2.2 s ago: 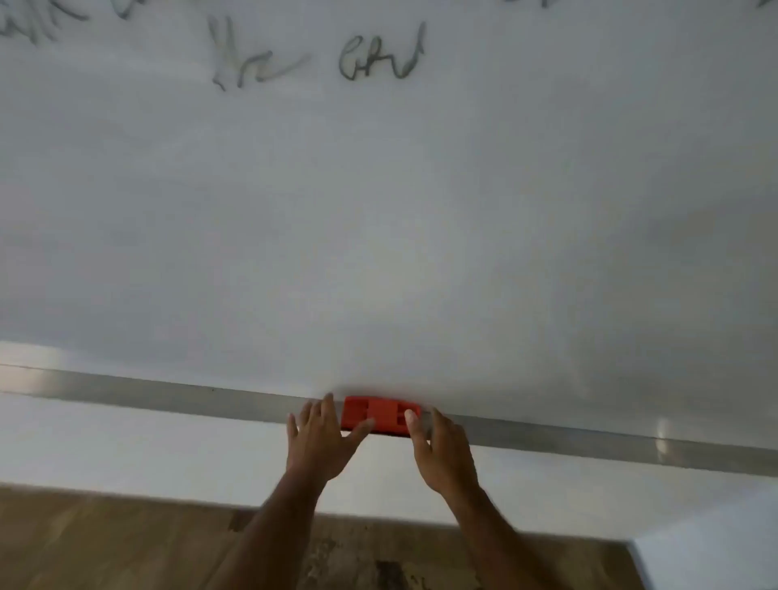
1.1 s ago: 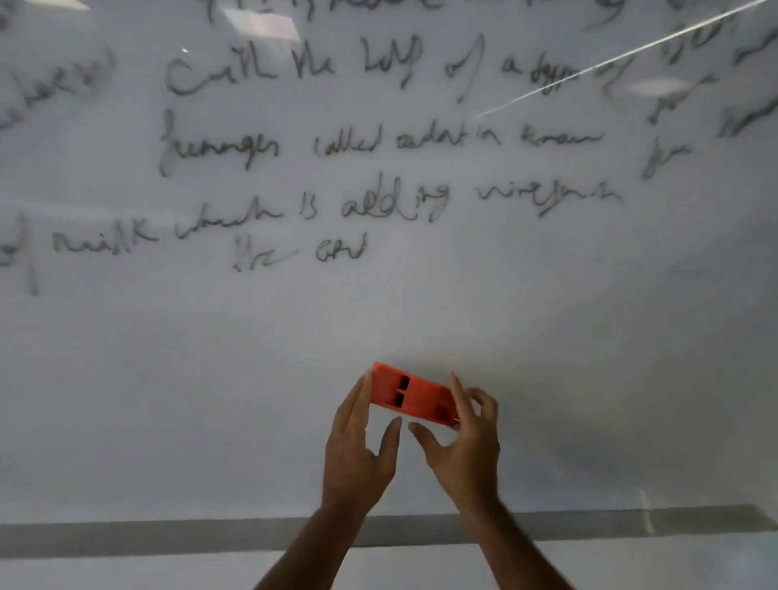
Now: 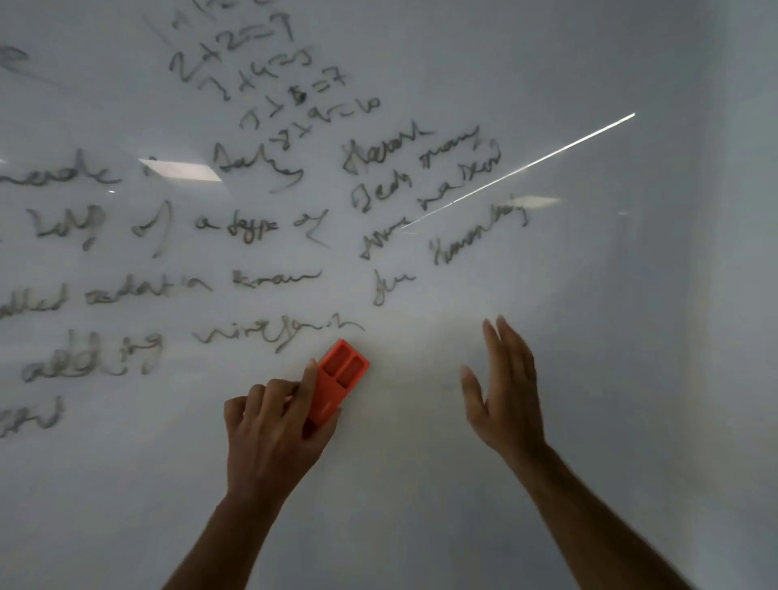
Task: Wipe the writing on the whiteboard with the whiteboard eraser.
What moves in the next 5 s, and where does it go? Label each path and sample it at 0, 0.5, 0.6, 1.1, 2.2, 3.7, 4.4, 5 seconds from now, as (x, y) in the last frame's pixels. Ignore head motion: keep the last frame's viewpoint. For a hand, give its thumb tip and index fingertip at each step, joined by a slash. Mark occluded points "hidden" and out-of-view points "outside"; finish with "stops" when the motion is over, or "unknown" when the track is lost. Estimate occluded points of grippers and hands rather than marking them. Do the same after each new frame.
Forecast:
red whiteboard eraser: (331, 384) (328, 273) (336, 226) (374, 281) (496, 159) (442, 295) (275, 28) outside
left hand: (327, 406)/(303, 365) (329, 288)/(296, 248) (338, 249)/(301, 205) (368, 288)/(346, 248) (487, 183)/(474, 135) (424, 292)/(445, 252) (276, 62)/outside outside
right hand: (471, 368)/(491, 326) (466, 317)/(499, 280) (466, 316)/(499, 280) (469, 322)/(506, 278) (469, 323)/(510, 279) (474, 319)/(515, 280) (371, 260)/(416, 214) (370, 258)/(417, 215)

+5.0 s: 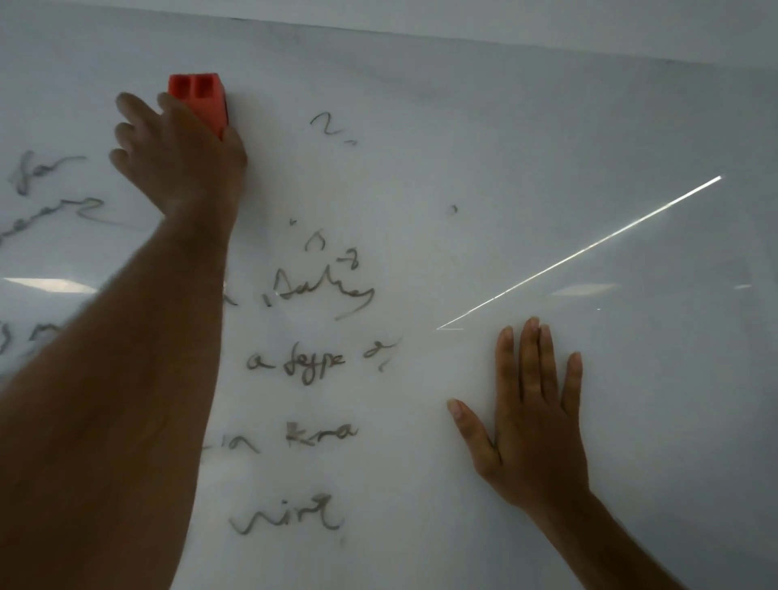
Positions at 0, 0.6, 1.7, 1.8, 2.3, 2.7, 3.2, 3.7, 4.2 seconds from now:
red whiteboard eraser: (201, 110) (500, 201) (376, 310) (404, 362) (314, 303) (310, 493) (141, 536) (217, 412) (305, 580)
left hand: (221, 126)/(167, 117) (493, 226)/(474, 171) (368, 345)/(348, 279) (385, 389)/(380, 318) (302, 338)/(280, 275) (294, 506)/(300, 440) (125, 542)/(134, 472) (208, 440)/(183, 384) (288, 575)/(304, 517)
right hand: (460, 394)/(513, 332) (457, 396)/(510, 331) (445, 396)/(508, 348) (444, 397)/(506, 349) (448, 398)/(502, 348) (441, 381)/(485, 328) (342, 335)/(374, 281) stops

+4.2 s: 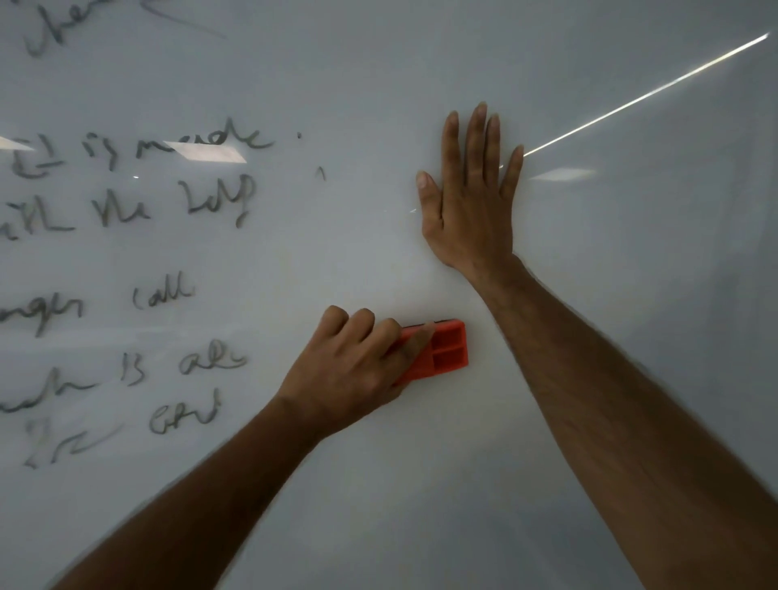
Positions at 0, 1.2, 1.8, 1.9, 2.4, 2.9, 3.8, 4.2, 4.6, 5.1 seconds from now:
red whiteboard eraser: (423, 352) (207, 229) outside (60, 112) outside outside (165, 307) (186, 400) (107, 428) outside
left hand: (407, 350)/(418, 313) (184, 238)/(157, 175) outside (80, 164)/(13, 89) outside outside (153, 319)/(132, 269) (173, 397)/(177, 356) (94, 413)/(117, 385) outside
right hand: (429, 173)/(462, 118) (414, 181)/(460, 134) (410, 181)/(458, 139) (386, 182)/(440, 141) (273, 186)/(329, 132) (271, 185)/(327, 138) (269, 194)/(320, 142) stops

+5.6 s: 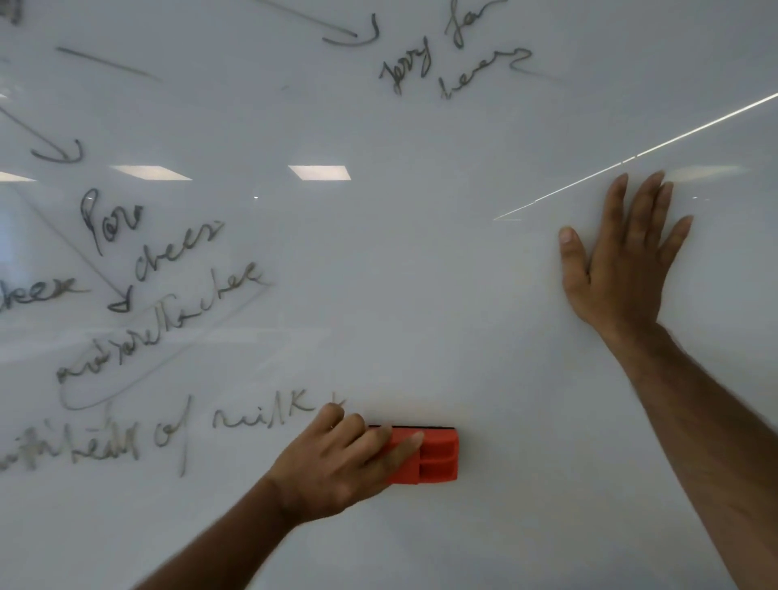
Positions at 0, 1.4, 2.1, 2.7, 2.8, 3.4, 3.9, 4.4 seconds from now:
red whiteboard eraser: (412, 455) outside outside (584, 86) (541, 74) outside outside outside
left hand: (393, 452)/(409, 425) (448, 23)/outside outside (555, 119)/(561, 41) (521, 109)/(522, 28) (100, 37)/outside outside outside
right hand: (575, 230)/(632, 180) (542, 249)/(594, 201) (543, 248)/(595, 203) (541, 247)/(593, 201) (538, 246)/(592, 202) (367, 199)/(423, 153) (367, 200)/(426, 157) (369, 201)/(429, 160)

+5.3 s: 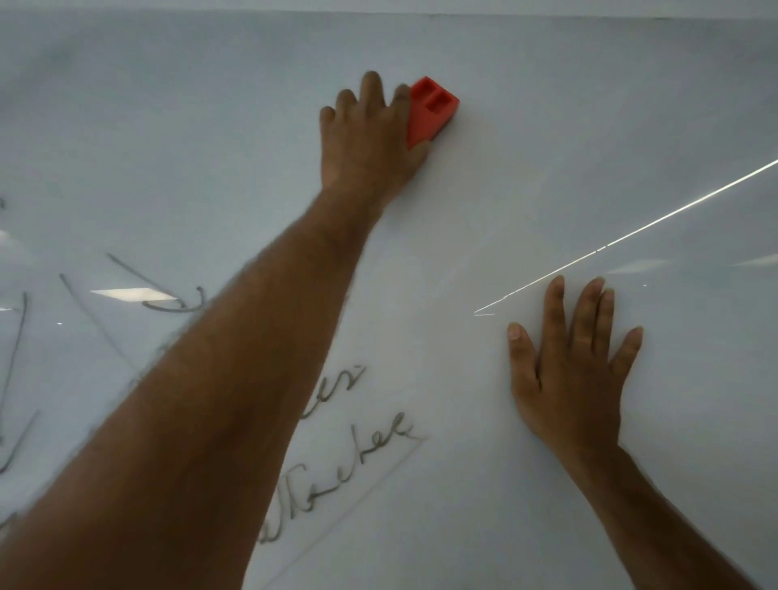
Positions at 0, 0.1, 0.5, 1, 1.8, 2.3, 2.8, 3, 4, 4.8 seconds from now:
red whiteboard eraser: (424, 114) (461, 166) (356, 218) (6, 254) (307, 315) outside outside (300, 394) outside (170, 531)
left hand: (429, 146)/(403, 88) (453, 192)/(437, 128) (352, 254)/(320, 192) (47, 274)/outside (304, 350)/(265, 296) outside/(452, 546) outside/(362, 553) (279, 418)/(255, 360) outside (152, 563)/(136, 500)
right hand: (524, 331)/(567, 282) (523, 331)/(566, 282) (523, 330)/(567, 282) (522, 331)/(569, 282) (523, 330)/(568, 283) (501, 376)/(539, 316) (500, 423)/(547, 366) (500, 422)/(546, 365) (406, 487)/(462, 429) (384, 494)/(442, 444)

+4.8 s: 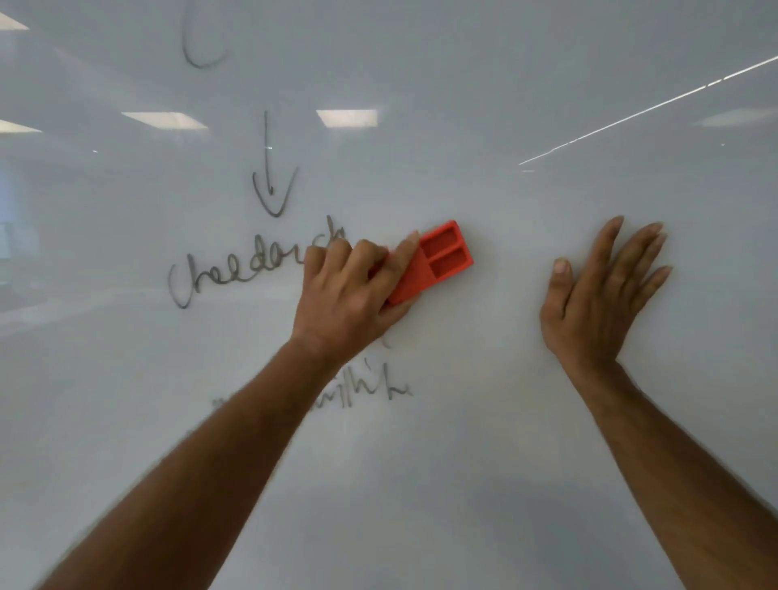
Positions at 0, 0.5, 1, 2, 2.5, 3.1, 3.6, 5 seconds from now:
red whiteboard eraser: (424, 263) (385, 404) (282, 262) (274, 391) (245, 329) (232, 199) (355, 233) outside
left hand: (409, 283)/(400, 238) (368, 398)/(387, 376) (266, 261)/(256, 215) (304, 405)/(250, 381) (242, 347)/(207, 311) (265, 221)/(197, 198) (341, 238)/(329, 179) outside
right hand: (571, 258)/(626, 225) (513, 260)/(560, 221) (446, 265)/(473, 215) (446, 266)/(473, 216) (444, 268)/(474, 217) (442, 268)/(471, 217) stops

